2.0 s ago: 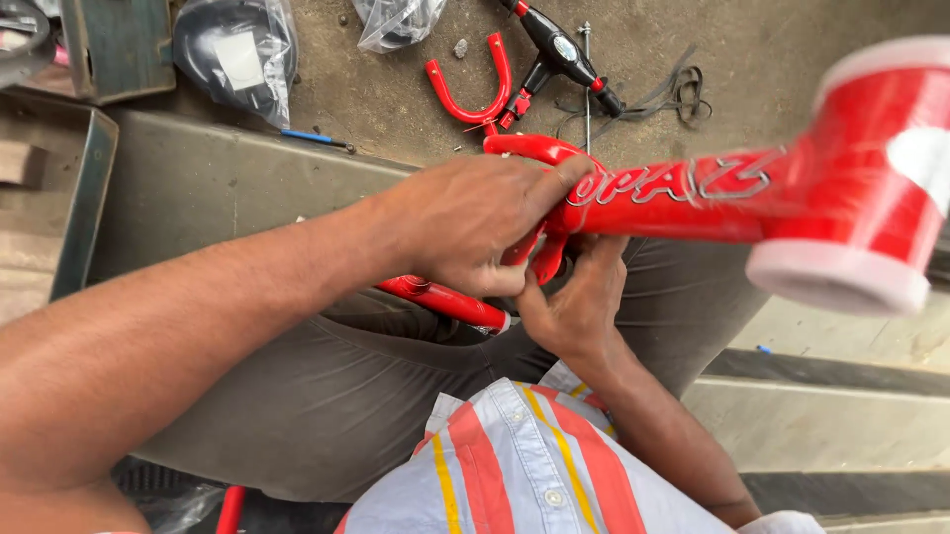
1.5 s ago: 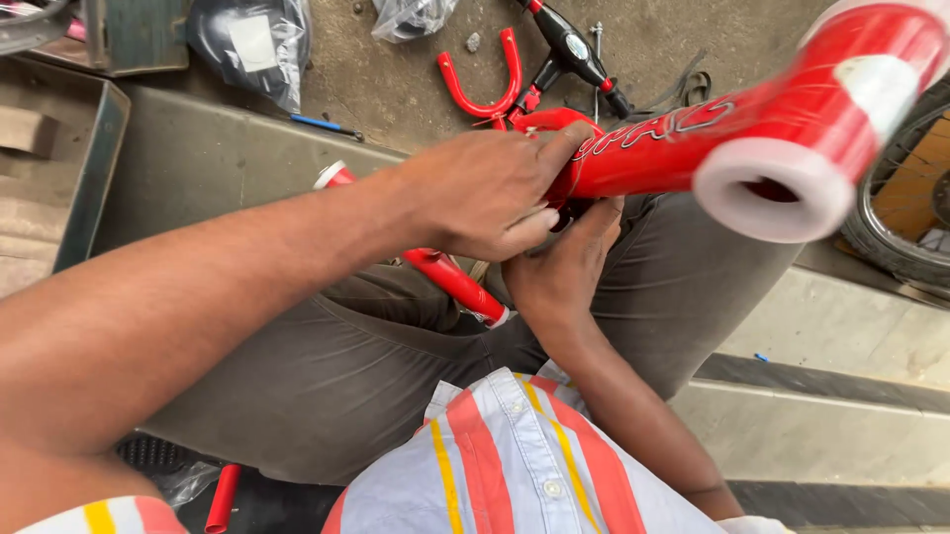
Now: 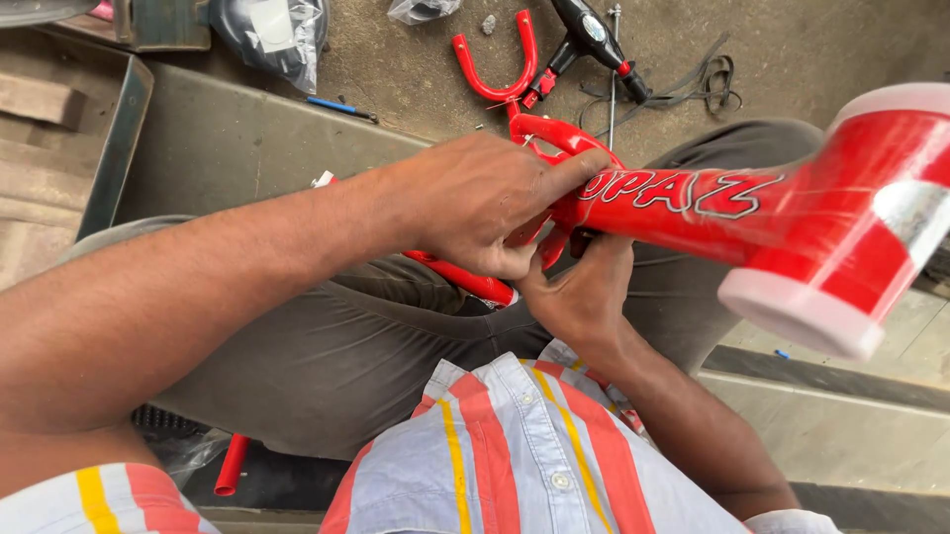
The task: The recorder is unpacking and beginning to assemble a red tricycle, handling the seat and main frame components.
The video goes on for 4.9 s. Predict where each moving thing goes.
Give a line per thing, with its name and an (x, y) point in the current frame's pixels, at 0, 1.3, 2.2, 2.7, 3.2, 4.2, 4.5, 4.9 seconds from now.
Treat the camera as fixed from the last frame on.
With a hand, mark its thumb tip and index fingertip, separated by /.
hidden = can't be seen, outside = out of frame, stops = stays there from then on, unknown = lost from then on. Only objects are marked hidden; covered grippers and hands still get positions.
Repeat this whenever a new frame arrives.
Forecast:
red tricycle frame: (623, 203) (630, 151) (557, 129) (519, 165) (503, 232) (525, 315) (515, 326) (512, 330)
black footrest with red tube: (230, 445) (230, 445) (230, 445) outside outside (296, 362) (307, 354) (316, 341)
left hand: (524, 242)/(598, 153) (549, 219)/(529, 191) outside/(125, 521) (207, 449)/(166, 440) (138, 459)/(87, 474) (405, 328)/(371, 321) (415, 332)/(376, 328) (415, 325)/(383, 317)
right hand: (519, 242)/(586, 197) (543, 204)/(621, 154) (535, 157)/(558, 125) (500, 197)/(528, 164) (463, 271)/(479, 219) (477, 356)/(486, 299) (471, 362)/(479, 306) (471, 359)/(476, 311)

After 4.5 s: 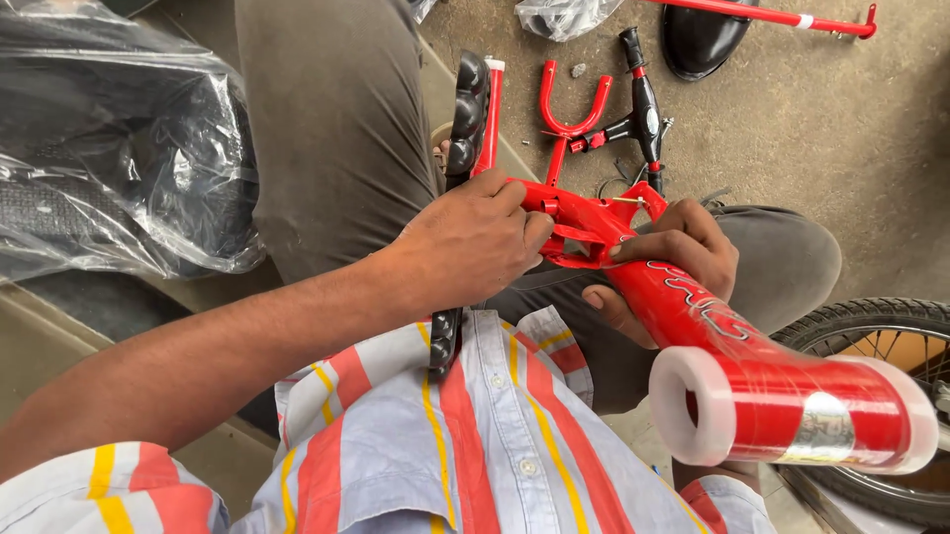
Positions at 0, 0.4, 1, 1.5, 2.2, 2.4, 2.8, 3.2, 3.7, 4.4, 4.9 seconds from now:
red tricycle frame: (646, 279) (641, 281) (638, 280) (634, 260) (623, 206) (625, 214) (633, 216) (628, 221) (630, 222) (627, 201) (630, 203)
black footrest with red tube: (457, 215) (464, 213) (477, 201) (485, 180) (475, 180) (477, 177) (476, 185) (469, 188) stops
left hand: (531, 258)/(507, 236) (534, 253)/(516, 231) (532, 249)/(555, 202) (530, 238)/(567, 189) (525, 196)/(552, 151) (525, 198)/(555, 150) (545, 217)/(567, 149) (537, 224)/(539, 183) (539, 230)/(553, 203) (536, 217)/(523, 202) (532, 229)/(494, 199)
right hand: (583, 295)/(623, 251) (582, 294)/(620, 254) (589, 280)/(611, 250) (591, 263)/(616, 237) (591, 218)/(623, 186) (596, 218)/(630, 177) (592, 222)/(618, 184) (578, 220)/(609, 208) (554, 234)/(585, 193) (567, 219)/(587, 186) (556, 224)/(573, 182)

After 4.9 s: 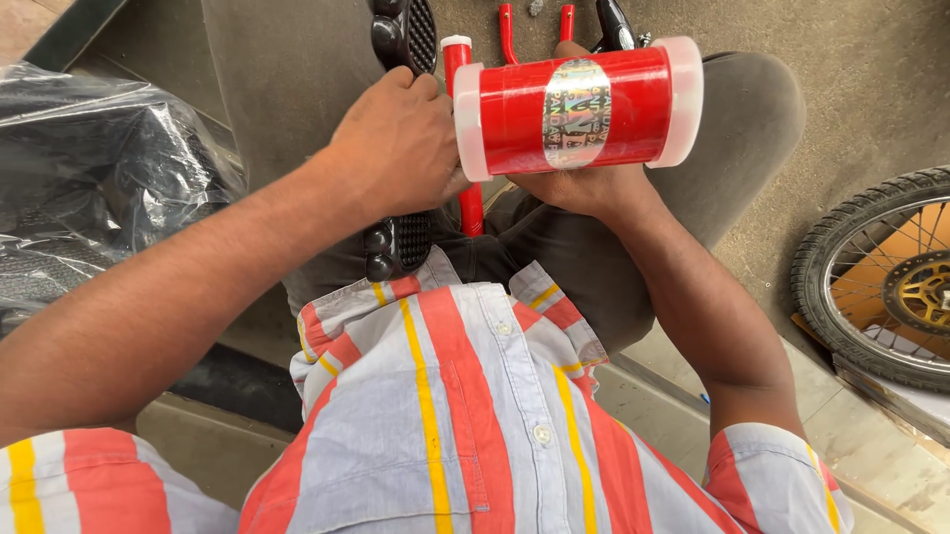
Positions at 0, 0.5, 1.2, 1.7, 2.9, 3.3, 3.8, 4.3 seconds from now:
black footrest with red tube: (401, 136) (409, 134) (414, 136) (408, 135) (421, 136) (424, 140) (429, 136) (417, 127)
left hand: (474, 173)/(428, 149) (473, 173)/(445, 145) (470, 167)/(445, 135) (462, 168)/(443, 141) (473, 166)/(447, 141) (455, 164)/(460, 122) (465, 158)/(471, 116) (417, 113)/(417, 60)
right hand: (493, 161)/(498, 110) (493, 167)/(504, 110) (500, 159)/(509, 108) (490, 158)/(505, 112) (495, 160)/(511, 116) (507, 157)/(515, 112) (507, 160)/(516, 110) (522, 133)/(525, 111)

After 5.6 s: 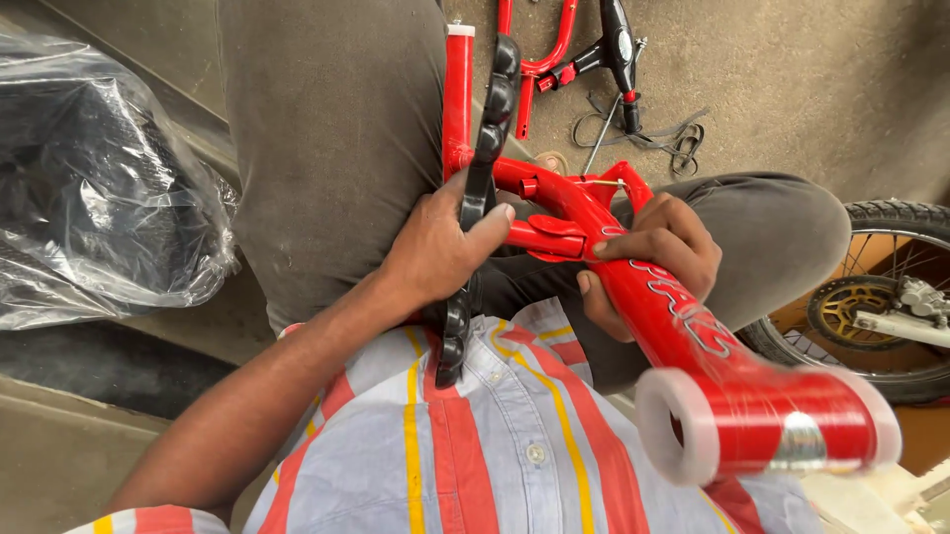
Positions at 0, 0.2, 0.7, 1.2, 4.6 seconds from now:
red tricycle frame: (626, 267) (625, 267) (621, 269) (625, 271) (534, 204)
black footrest with red tube: (477, 205) (479, 200) (483, 196) (480, 185) (451, 181)
left hand: (505, 210)/(494, 201) (509, 210)/(495, 192) (512, 216)/(506, 178) (511, 214)/(500, 195) (493, 153)/(487, 155)
right hand: (585, 272)/(608, 245) (584, 270)/(606, 244) (583, 279)/(604, 261) (577, 285)/(601, 262) (557, 191)/(544, 199)

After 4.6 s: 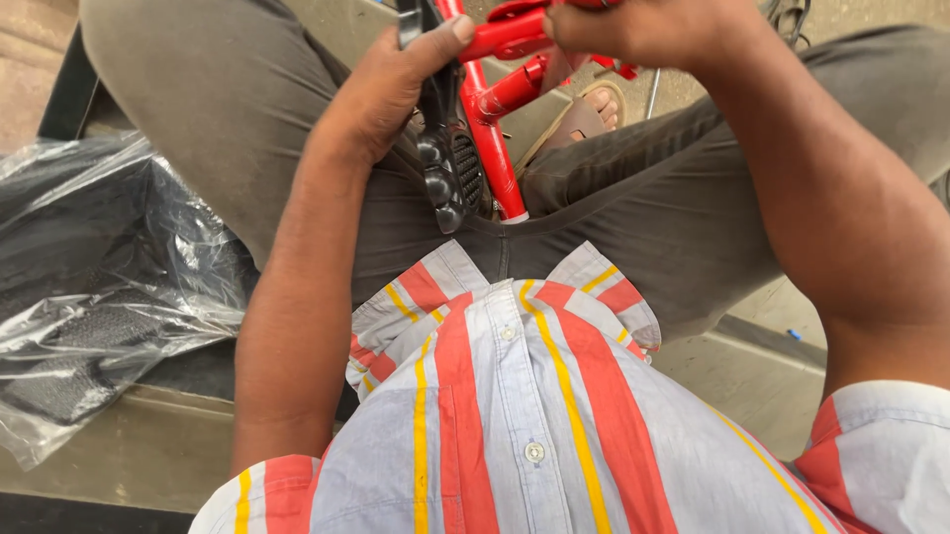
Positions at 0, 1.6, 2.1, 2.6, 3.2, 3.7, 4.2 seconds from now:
red tricycle frame: (542, 62) hidden hidden (555, 16) (522, 18) outside outside
black footrest with red tube: (438, 82) (430, 54) (440, 57) (425, 21) (415, 54) (421, 38) (436, 35)
left hand: (457, 24)/(466, 35) outside/(367, 8) outside/(337, 10) outside (388, 18)/outside (418, 11)/(456, 42) (440, 9)/(446, 17)

